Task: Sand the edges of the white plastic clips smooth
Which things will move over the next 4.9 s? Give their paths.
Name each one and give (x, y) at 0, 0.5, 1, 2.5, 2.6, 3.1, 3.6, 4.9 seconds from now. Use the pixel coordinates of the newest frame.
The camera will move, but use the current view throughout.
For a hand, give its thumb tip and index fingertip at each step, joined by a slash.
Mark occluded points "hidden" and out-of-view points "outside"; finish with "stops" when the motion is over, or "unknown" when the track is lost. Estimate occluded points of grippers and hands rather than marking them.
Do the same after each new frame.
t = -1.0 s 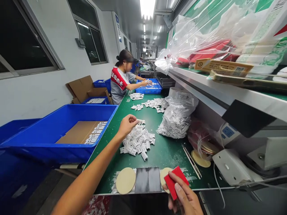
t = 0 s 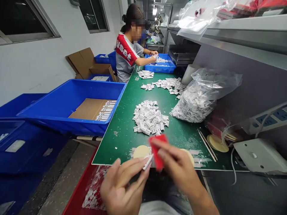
red sanding pad: (159, 150) (166, 156) (170, 155) (179, 155) (177, 144) (176, 146) (190, 153) (191, 151)
white plastic clip: (148, 162) (150, 166) (159, 182) (156, 179) (156, 175) (160, 174) (158, 174) (161, 162)
left hand: (146, 168)/(120, 156) (148, 164)/(149, 167) (159, 181)/(155, 179) (151, 179)/(151, 178) (151, 179)/(151, 178) (153, 179)/(156, 177) (149, 180)/(158, 181) (162, 165)/(155, 148)
right hand: (164, 151)/(158, 139) (171, 182)/(157, 174) (176, 166)/(163, 159) (167, 157)/(164, 147) (169, 155)/(166, 144) (171, 160)/(164, 151) (189, 163)/(179, 152) (191, 158)/(182, 146)

